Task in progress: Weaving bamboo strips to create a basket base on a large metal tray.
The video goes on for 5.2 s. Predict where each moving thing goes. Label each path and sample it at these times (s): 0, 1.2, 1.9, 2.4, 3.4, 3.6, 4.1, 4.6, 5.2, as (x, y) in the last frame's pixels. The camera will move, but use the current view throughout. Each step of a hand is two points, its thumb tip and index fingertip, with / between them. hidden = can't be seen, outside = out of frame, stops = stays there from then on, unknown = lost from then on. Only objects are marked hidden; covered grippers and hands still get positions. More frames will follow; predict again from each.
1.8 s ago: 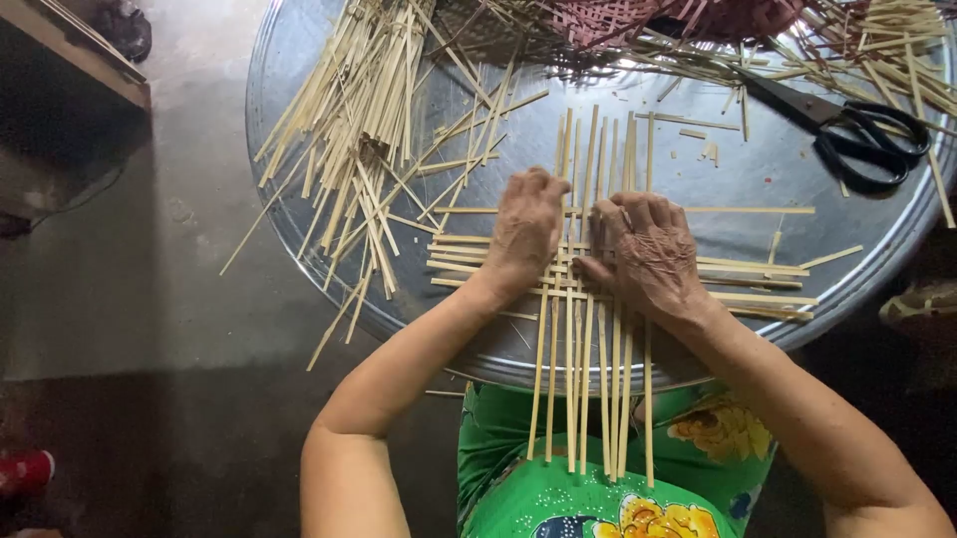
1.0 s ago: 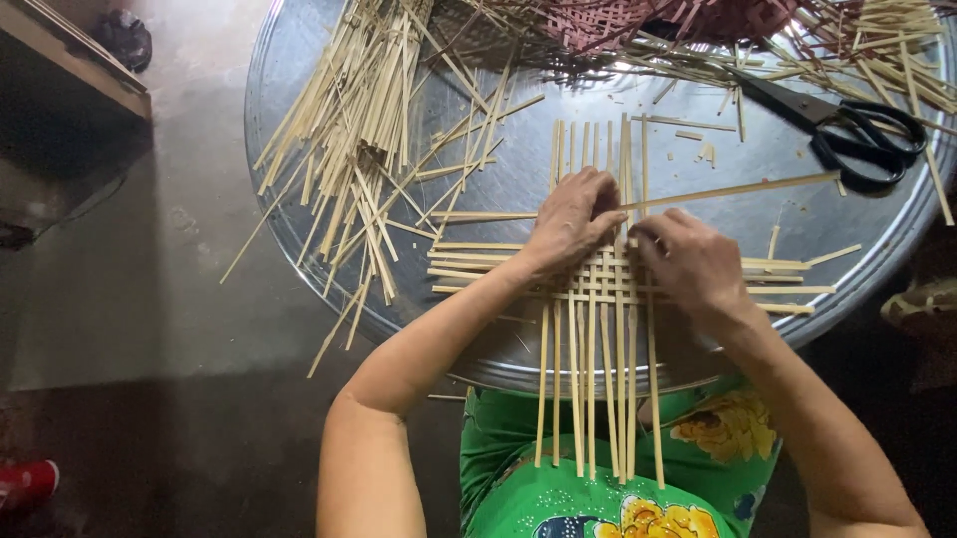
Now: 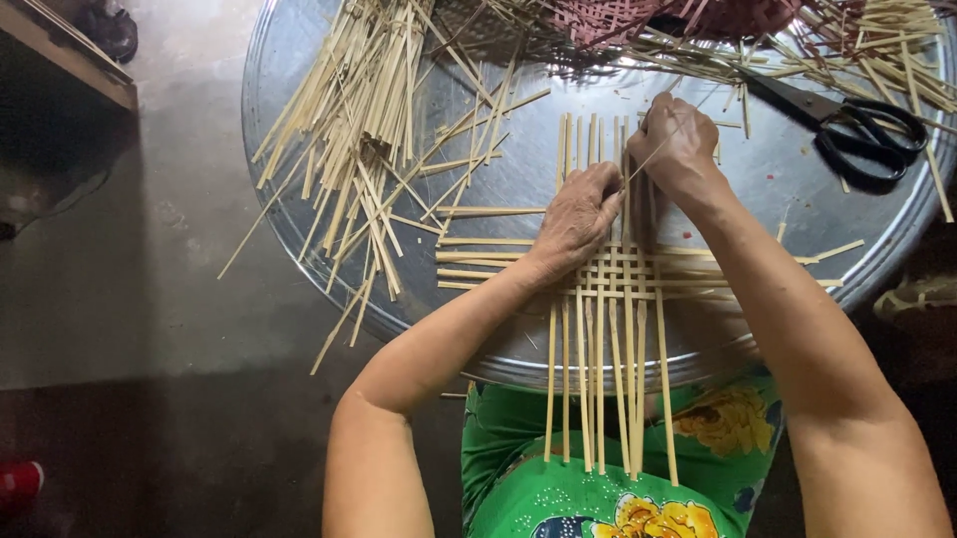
single bamboo strip: (616, 194) (624, 190) (616, 199) (618, 205) (626, 211) stops
left hand: (619, 195)/(616, 196) (619, 192)/(622, 194) (614, 183)/(612, 183) (620, 204)/(616, 197) (607, 209)/(613, 194) (600, 230)/(608, 213) (601, 244)/(604, 207) (560, 212)/(555, 202) (532, 217)/(529, 211)
right hand: (647, 131)/(659, 117) (640, 112)/(645, 119) (628, 145)/(636, 141) (655, 177)/(656, 179) (620, 237)/(639, 198) (612, 251)/(636, 207) stops

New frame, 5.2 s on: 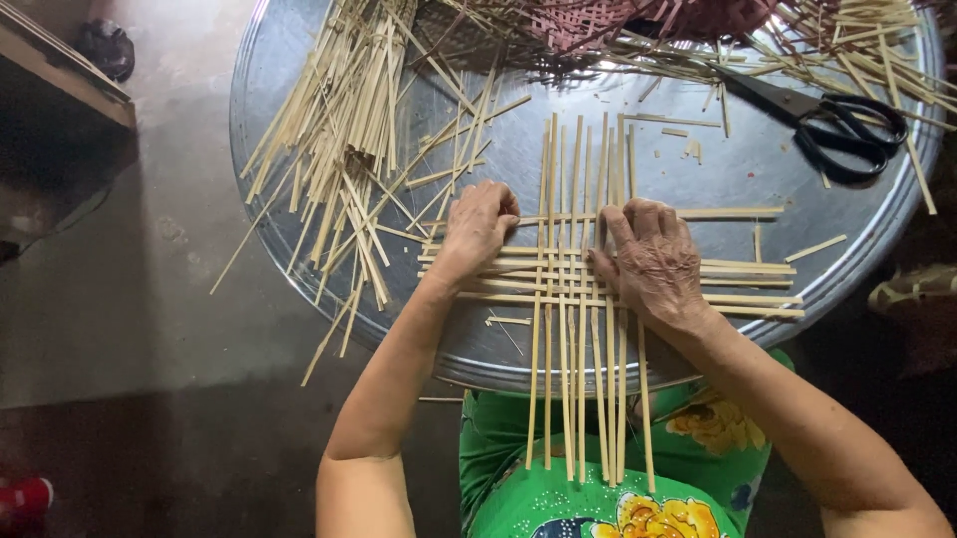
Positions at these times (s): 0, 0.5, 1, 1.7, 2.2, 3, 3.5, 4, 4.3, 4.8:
left hand: (515, 222)/(512, 217) (521, 222)/(521, 216) (533, 224)/(532, 217) (564, 228)/(555, 214) (539, 217)/(510, 218) (527, 220)/(506, 221) (582, 248)/(580, 223) (582, 251)/(582, 220) (583, 252)/(581, 222) (583, 251)/(577, 235)

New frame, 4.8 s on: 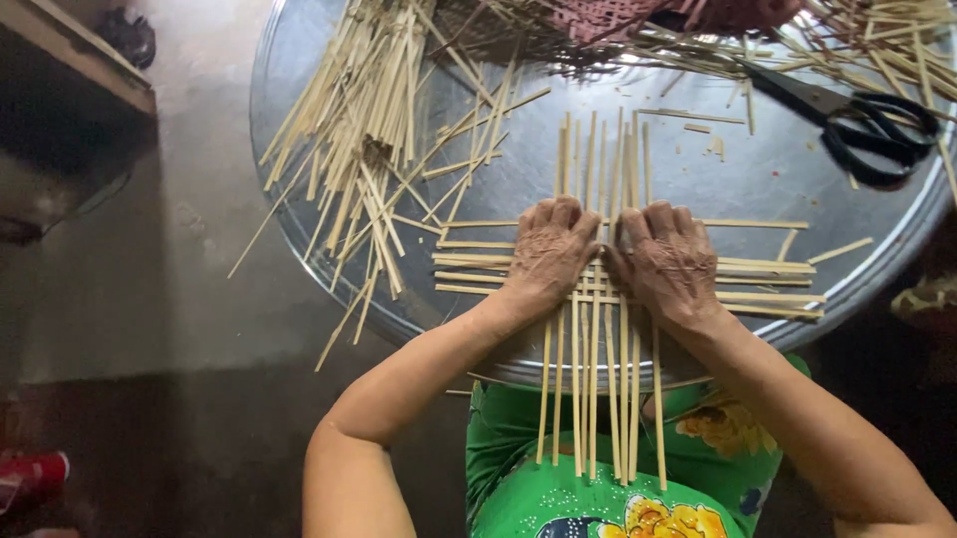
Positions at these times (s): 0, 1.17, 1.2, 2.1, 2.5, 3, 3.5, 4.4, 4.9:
left hand: (598, 247)/(592, 231) (601, 251)/(590, 238) (602, 251)/(590, 238) (602, 246)/(595, 236) (602, 247)/(593, 236) (595, 243)/(594, 233) (588, 248)/(594, 231) (553, 206)/(555, 200) (551, 232)/(542, 226)
right hand: (608, 252)/(630, 229) (605, 251)/(634, 240) (605, 251)/(634, 241) (630, 233)/(638, 234) (639, 242)/(642, 233) (618, 260)/(634, 240) stops

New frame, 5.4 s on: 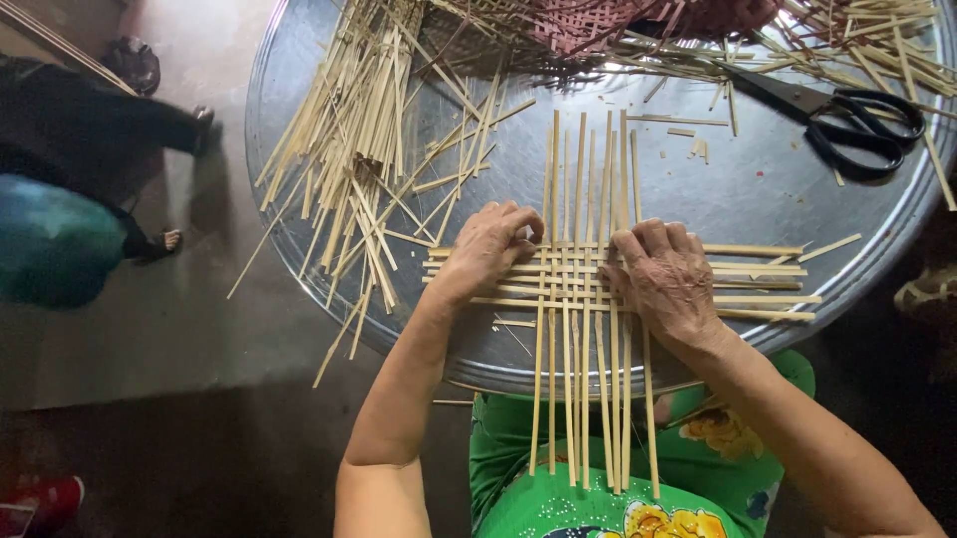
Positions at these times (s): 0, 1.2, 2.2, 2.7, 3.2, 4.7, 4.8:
woven bamboo lattice base: (592, 278) (558, 188) (552, 170) (540, 156) (558, 203) (575, 247) (575, 246)
left hand: (533, 250)/(533, 240) (484, 187)/(485, 173) (486, 195)/(489, 194) (472, 188)/(475, 190) (489, 209)/(487, 207) (586, 389)/(581, 312) (585, 390)/(580, 312)
right hand: (607, 270)/(620, 249) (658, 234)/(659, 230) (675, 232)/(632, 220) (677, 245)/(660, 235) (689, 299)/(661, 260) (635, 319)/(626, 297) (633, 319)/(626, 301)

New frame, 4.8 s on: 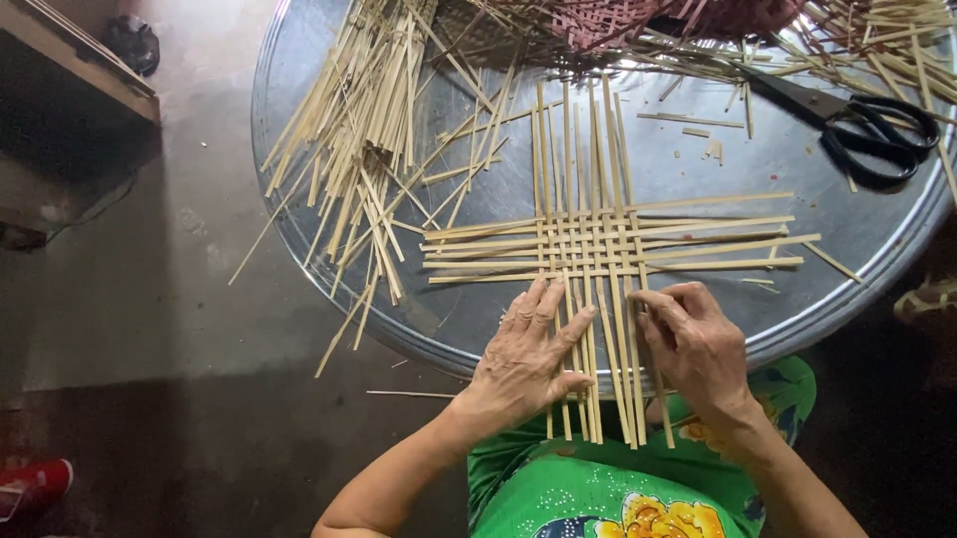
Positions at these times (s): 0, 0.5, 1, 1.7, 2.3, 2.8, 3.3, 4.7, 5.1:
woven bamboo lattice base: (589, 242) (590, 241) (588, 242) (586, 242) (595, 243) (594, 242) (594, 241) (599, 242) (608, 248)
left hand: (595, 386)/(592, 308) (601, 375)/(592, 301) (592, 380)/(579, 304) (588, 373)/(573, 307) (600, 372)/(592, 310) (598, 363)/(590, 308) (595, 359)/(589, 307) (596, 359)/(587, 312) (614, 374)/(599, 316)
right hand: (643, 317)/(638, 299) (638, 323)/(636, 302) (644, 320)/(640, 293) (637, 325)/(630, 306) (640, 322)/(633, 297) (643, 319)/(634, 296) (636, 325)/(631, 304) (666, 224)/(655, 189) (665, 223)/(654, 210)

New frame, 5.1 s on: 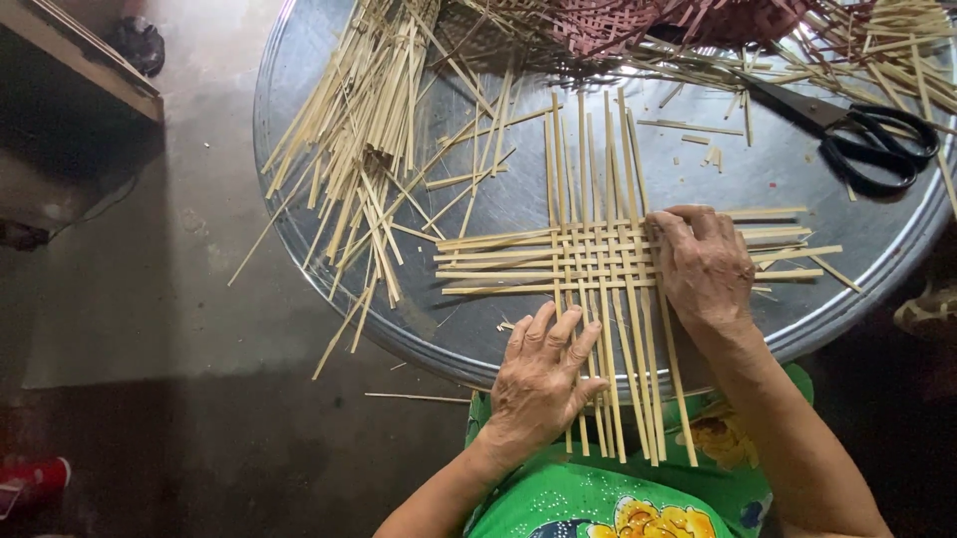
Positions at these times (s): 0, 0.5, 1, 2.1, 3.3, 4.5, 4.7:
small bunch of bamboo strips: hidden hidden hidden (386, 113) (384, 110) (432, 165) (448, 170)
left hand: (610, 382)/(596, 323) (602, 376)/(590, 315) (430, 137)/(396, 143) (388, 170)/(406, 170) (376, 151)/(378, 138) (329, 253)/(334, 248) (370, 259)/(353, 242)
right hand: (663, 231)/(652, 218) (648, 247)/(648, 217) (649, 236)/(641, 210) (650, 247)/(638, 226) (637, 244)/(633, 231) stops

